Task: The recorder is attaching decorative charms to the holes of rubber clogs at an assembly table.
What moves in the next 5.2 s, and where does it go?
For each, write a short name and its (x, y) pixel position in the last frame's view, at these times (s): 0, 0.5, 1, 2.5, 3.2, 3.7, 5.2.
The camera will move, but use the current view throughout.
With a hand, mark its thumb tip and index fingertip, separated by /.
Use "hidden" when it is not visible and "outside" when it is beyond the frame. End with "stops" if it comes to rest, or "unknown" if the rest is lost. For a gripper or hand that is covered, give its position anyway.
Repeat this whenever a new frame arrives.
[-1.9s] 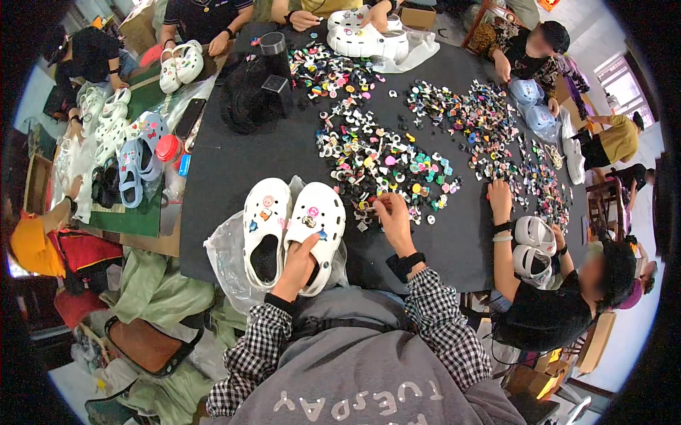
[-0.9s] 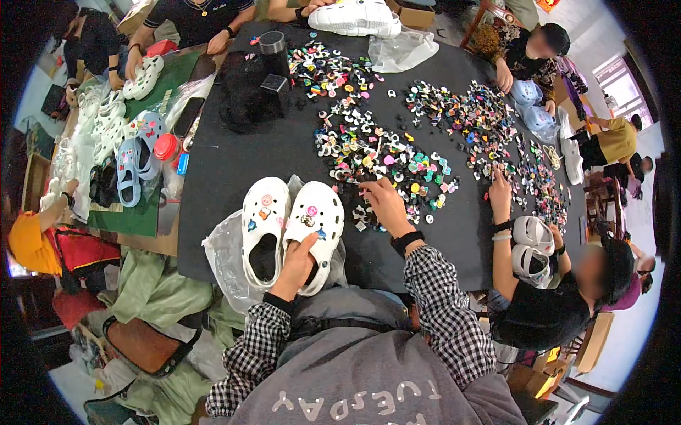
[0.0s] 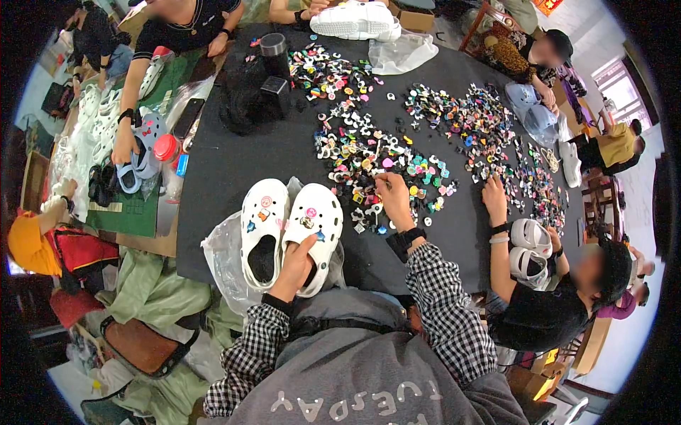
right hand: (379, 180)/(379, 178) (353, 221)/(354, 207) (364, 208)/(364, 199) (371, 207)/(371, 198) (375, 179)/(375, 176) (377, 199)/(377, 193) (374, 178)/(372, 174)

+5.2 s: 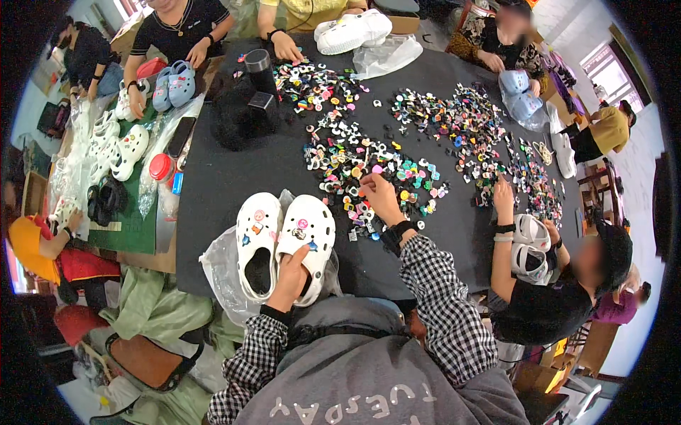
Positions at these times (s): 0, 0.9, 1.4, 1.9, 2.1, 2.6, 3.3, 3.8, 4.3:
small purple charm: hidden hidden hidden (360, 226) (362, 221) (368, 223) (390, 233) (360, 220) (400, 216)
right hand: (365, 186)/(363, 182) (373, 198)/(370, 193) (366, 228)/(362, 221) (363, 231)/(362, 224) (366, 224)/(368, 216) (373, 222)/(368, 215) (392, 232)/(390, 225) (361, 226)/(364, 215) (398, 216)/(404, 214)

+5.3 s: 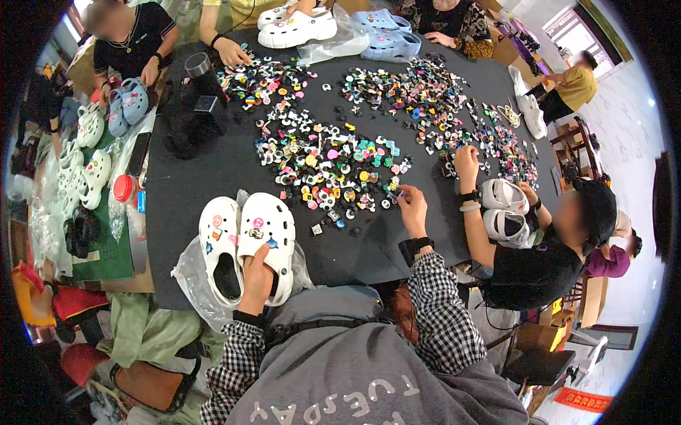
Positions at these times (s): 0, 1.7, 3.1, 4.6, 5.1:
small purple charm: (400, 193) (357, 209) hidden hidden hidden
right hand: (398, 199)/(403, 187) (362, 216)/(364, 202) (389, 191)/(392, 188) (371, 183)/(371, 171) (363, 188)/(367, 177)

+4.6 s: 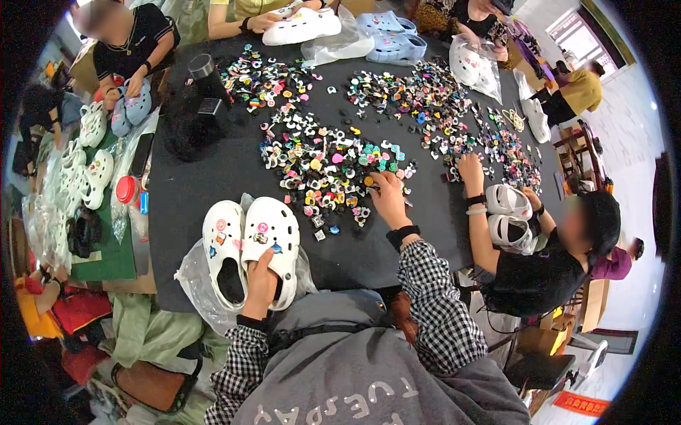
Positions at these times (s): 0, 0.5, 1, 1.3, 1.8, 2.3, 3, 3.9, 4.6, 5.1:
right hand: (376, 188)/(376, 176) (367, 192)/(372, 181) (374, 189)/(373, 183) (362, 181)/(360, 174) (364, 176)/(360, 170) (369, 178)/(365, 172) (358, 194)/(354, 188) (375, 201)/(374, 195) (382, 197)/(386, 192) (384, 193)/(385, 191)

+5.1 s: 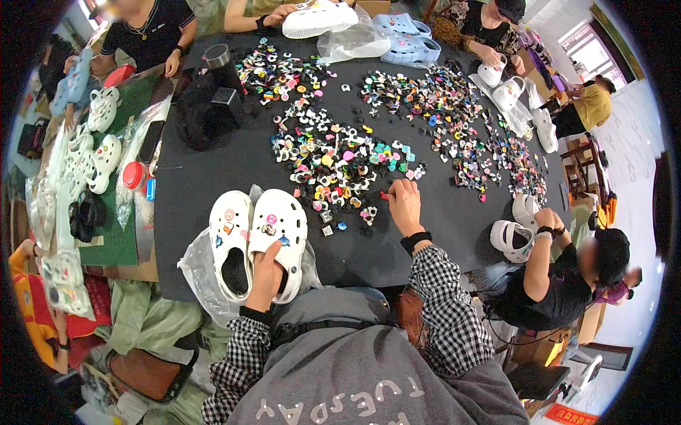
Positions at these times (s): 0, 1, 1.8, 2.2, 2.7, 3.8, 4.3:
right hand: (392, 193)/(394, 190) (391, 190)/(391, 187) (397, 173)/(395, 166) (382, 170)/(382, 157) (398, 166)/(397, 164) (406, 184)/(407, 175) (407, 186)/(405, 180)

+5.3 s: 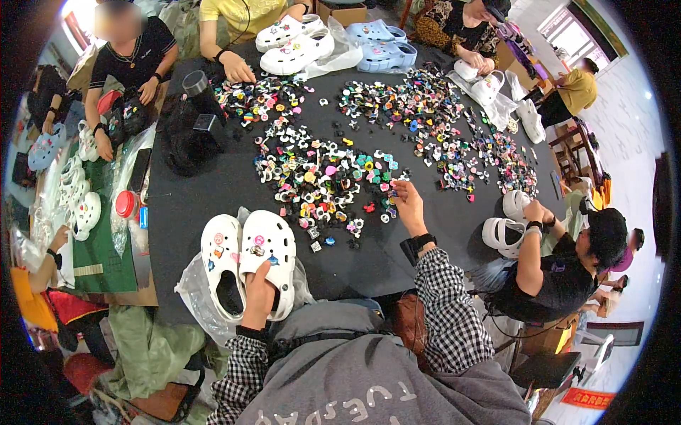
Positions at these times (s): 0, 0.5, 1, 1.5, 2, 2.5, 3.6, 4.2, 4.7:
right hand: (394, 199)/(394, 182) (378, 195)/(378, 187) (386, 191)/(386, 187) (388, 190)/(387, 187) (380, 202)/(377, 195) (381, 196)/(376, 191) (370, 192)/(373, 184) (379, 186)/(380, 184) (441, 238)/(442, 232)

